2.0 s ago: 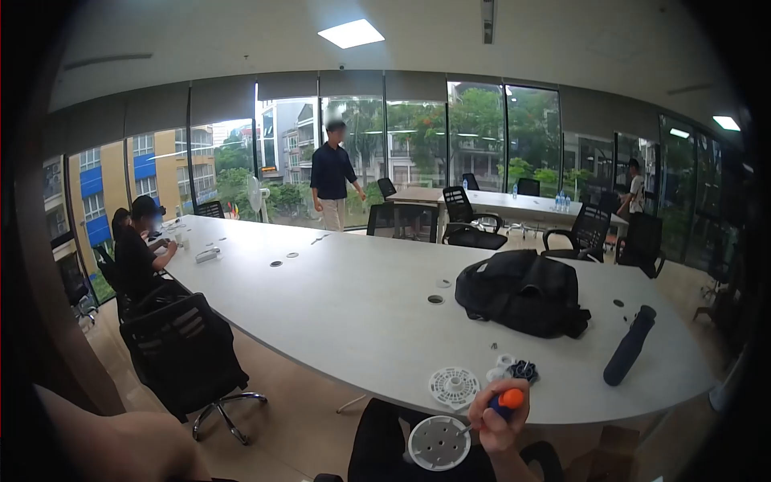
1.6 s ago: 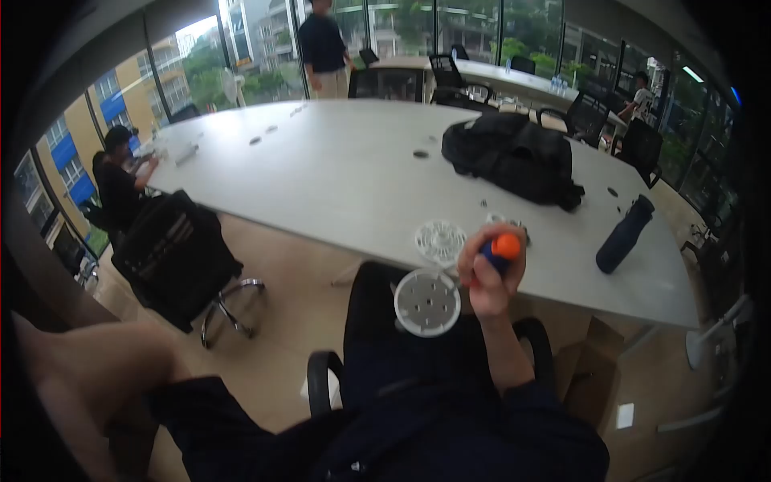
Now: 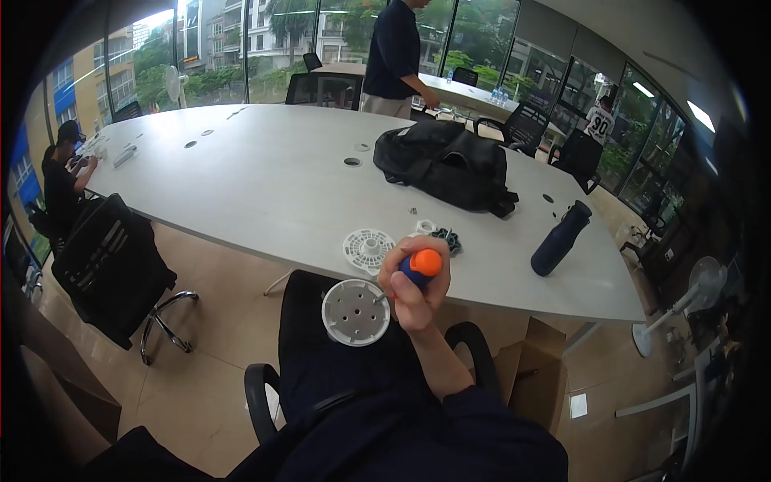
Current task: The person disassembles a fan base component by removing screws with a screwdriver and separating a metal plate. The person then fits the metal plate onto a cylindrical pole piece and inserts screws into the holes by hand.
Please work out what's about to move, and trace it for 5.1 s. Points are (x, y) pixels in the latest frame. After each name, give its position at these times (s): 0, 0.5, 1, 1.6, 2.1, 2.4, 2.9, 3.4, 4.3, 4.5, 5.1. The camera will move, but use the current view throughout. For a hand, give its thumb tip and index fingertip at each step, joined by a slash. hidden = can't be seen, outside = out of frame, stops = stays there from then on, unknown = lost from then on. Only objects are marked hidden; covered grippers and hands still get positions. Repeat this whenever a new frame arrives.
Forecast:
orange and blue screwdriver: hidden hidden hidden (402, 262) (399, 276) (402, 269) (411, 289) (463, 289) (433, 325) (417, 334) (425, 328)

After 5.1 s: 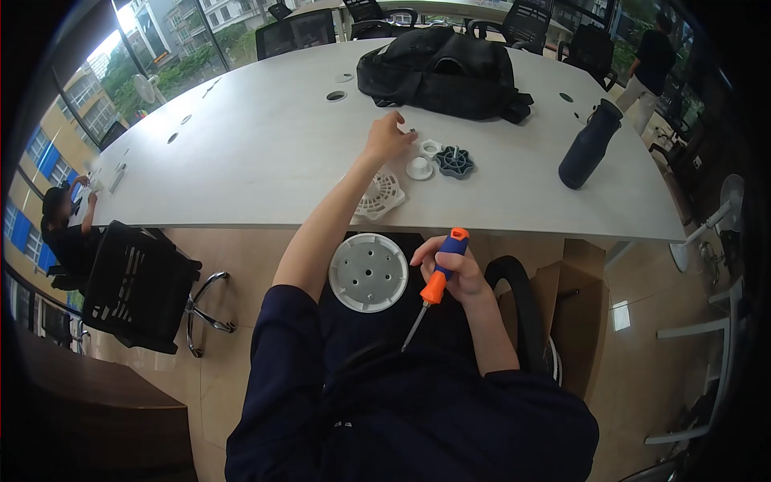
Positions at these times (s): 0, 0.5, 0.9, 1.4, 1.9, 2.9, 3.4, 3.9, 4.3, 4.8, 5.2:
orange and blue screwdriver: (438, 278) (431, 279) (448, 217) (426, 252) (414, 257) (381, 339) (355, 328) (362, 352) (381, 359) (360, 352) (355, 356)
white cylindrical fan pole: (369, 274) (369, 274) (351, 279) (352, 279) (350, 282) (352, 258) (342, 265) (346, 269) (340, 275) (328, 284) (340, 275)
left hand: (411, 137)/(403, 126) (372, 158)/(382, 152) (334, 305)/(329, 269) (355, 304)/(340, 267) (356, 306)/(338, 269) (363, 307)/(367, 299) (366, 310)/(361, 304) (364, 316)/(364, 308) (360, 315)/(351, 311) (357, 327)/(348, 322) (362, 323)/(358, 311)
right hand: (439, 257)/(413, 260) (434, 251)/(412, 254) (483, 224)/(468, 204) (463, 242)/(442, 199) (438, 251)/(427, 208) (371, 370)/(341, 350) (345, 362)/(349, 299) (398, 373)/(336, 323) (383, 402)/(351, 358) (408, 374)/(331, 320) (401, 346)/(333, 324)

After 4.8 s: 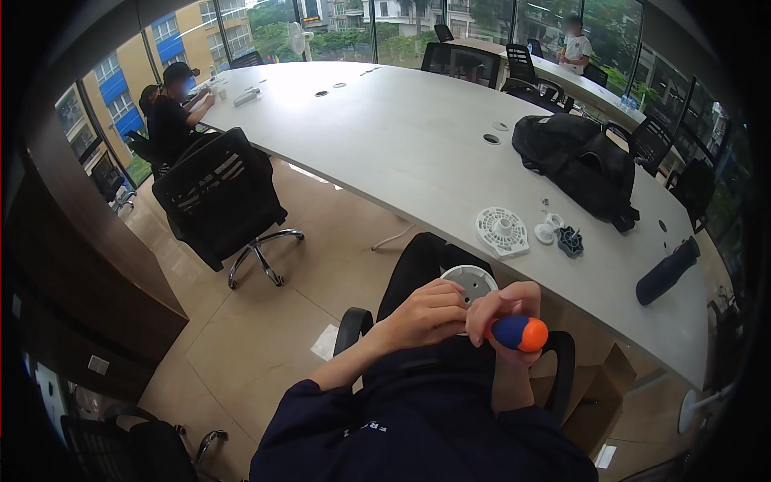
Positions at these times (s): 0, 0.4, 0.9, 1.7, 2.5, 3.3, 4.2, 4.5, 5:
orange and blue screwdriver: (511, 333) (505, 335) (503, 319) (499, 315) (494, 312) (500, 308) (513, 318) (509, 317) (466, 301)
left hand: (466, 329)/(465, 320) (468, 328)/(475, 316) (466, 320)/(471, 309) (466, 323)/(475, 315) (468, 324)/(474, 316) (466, 319)/(463, 312) (470, 321)/(471, 308) (470, 322)/(473, 311) (468, 321)/(472, 302)
right hand: (538, 361)/(500, 301) (543, 338)/(503, 304) (499, 352)/(517, 295) (499, 339)/(508, 274) (486, 334)/(501, 275) (472, 317)/(486, 284) (471, 309)/(496, 273) (463, 312)/(491, 268) (461, 326)/(489, 275)

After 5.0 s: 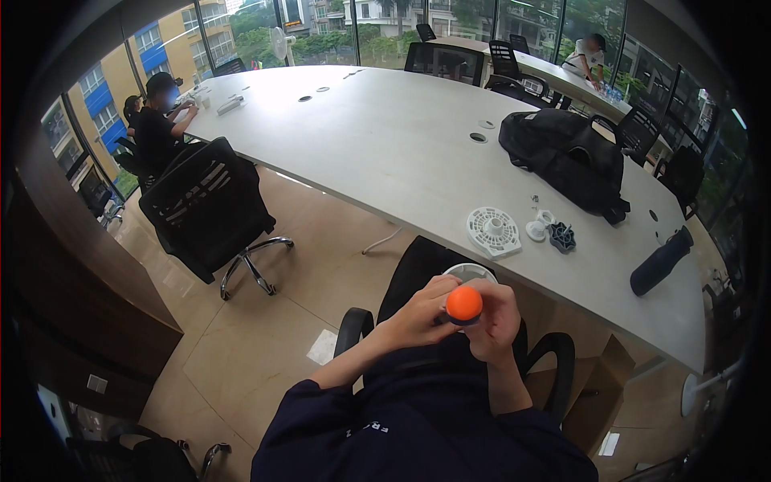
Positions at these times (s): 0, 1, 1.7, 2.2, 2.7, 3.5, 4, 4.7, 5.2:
orange and blue screwdriver: (463, 307) (492, 296) (500, 324) (528, 293) (506, 301) (504, 318) (507, 320) (571, 299) (583, 294)
round perforated metal plate: (470, 276) (470, 276) (470, 276) (470, 276) (470, 276) (470, 276) (470, 276) (486, 300) (514, 293)
white cylindrical fan pole: (470, 272) (463, 276) (460, 280) (467, 296) (463, 300) (474, 301) (473, 303) (465, 299) (465, 299)
small metal screw: hidden hidden hidden hidden (458, 309) (530, 193) (537, 206) hidden hidden
left hand: (464, 325)/(468, 305) (461, 325)/(463, 320) (451, 335)/(459, 323) (457, 322)/(463, 315) (453, 312)/(455, 304) (528, 196)/(527, 186) (527, 184)/(523, 177) (472, 322)/(463, 273) (481, 317)/(471, 272)
right hand: (459, 332)/(484, 280) (477, 313)/(480, 276) (462, 330)/(468, 309) (544, 291)/(491, 280) (481, 286)/(482, 267) (481, 296)/(493, 290) (485, 298)/(495, 292) (576, 286)/(554, 271) (582, 274)/(576, 266)

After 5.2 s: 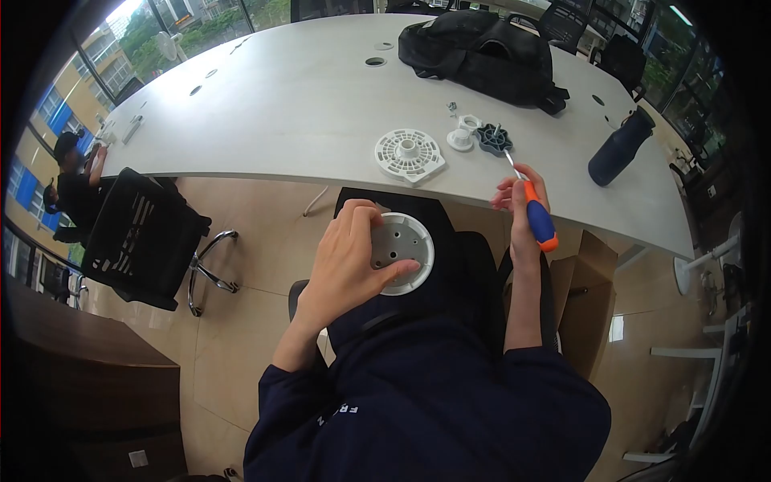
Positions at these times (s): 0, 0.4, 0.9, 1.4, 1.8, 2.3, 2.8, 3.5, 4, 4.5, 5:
orange and blue screwdriver: (532, 202) (472, 236) (491, 222) (446, 197) (431, 191) (429, 151) (424, 161) (465, 158) (597, 147) (564, 150) (556, 150)
round perforated metal plate: (394, 252) (362, 198) (370, 122) (366, 142) (356, 136) (365, 137) (389, 152) (406, 155) (398, 145) (394, 134) (393, 134)
white plastic grille cover: (408, 155) (408, 155) (408, 155) (408, 155) (406, 154) (384, 158) (393, 166) (409, 161) (403, 147) (396, 138) (395, 138)
left hand: (410, 262)/(381, 215) (359, 175)/(361, 189) (365, 123)/(368, 128) (354, 132)/(359, 136) (343, 130)/(351, 124) (351, 129)/(358, 131) (383, 145)/(368, 139) (413, 187)/(402, 145) (414, 175)/(394, 136) (409, 166)/(392, 133) (397, 174)/(377, 130)
right hand: (524, 180)/(515, 170) (438, 242)/(455, 222) (459, 211)/(452, 206) (426, 195)/(438, 173) (414, 184)/(425, 170) (412, 135)/(427, 140) (408, 152)/(422, 149) (439, 135)/(427, 118) (577, 137)/(570, 136) (561, 157)/(565, 158) (555, 158)/(565, 152)

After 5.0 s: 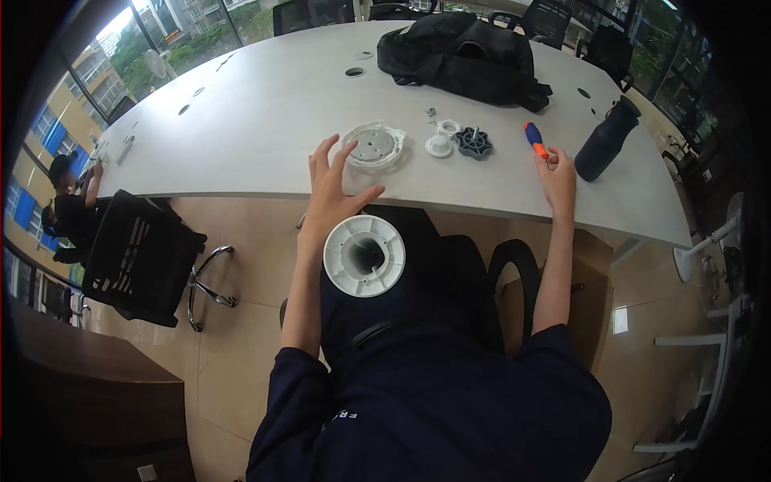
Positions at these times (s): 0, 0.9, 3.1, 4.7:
white cylindrical fan pole: (364, 255) (400, 311) (590, 282) (566, 279)
left hand: (374, 186)/(352, 143) (404, 309)/(396, 252) unknown
right hand: (538, 157)/(549, 150) (436, 345)/(420, 245) (599, 267)/(617, 281) (567, 280)/(571, 280)

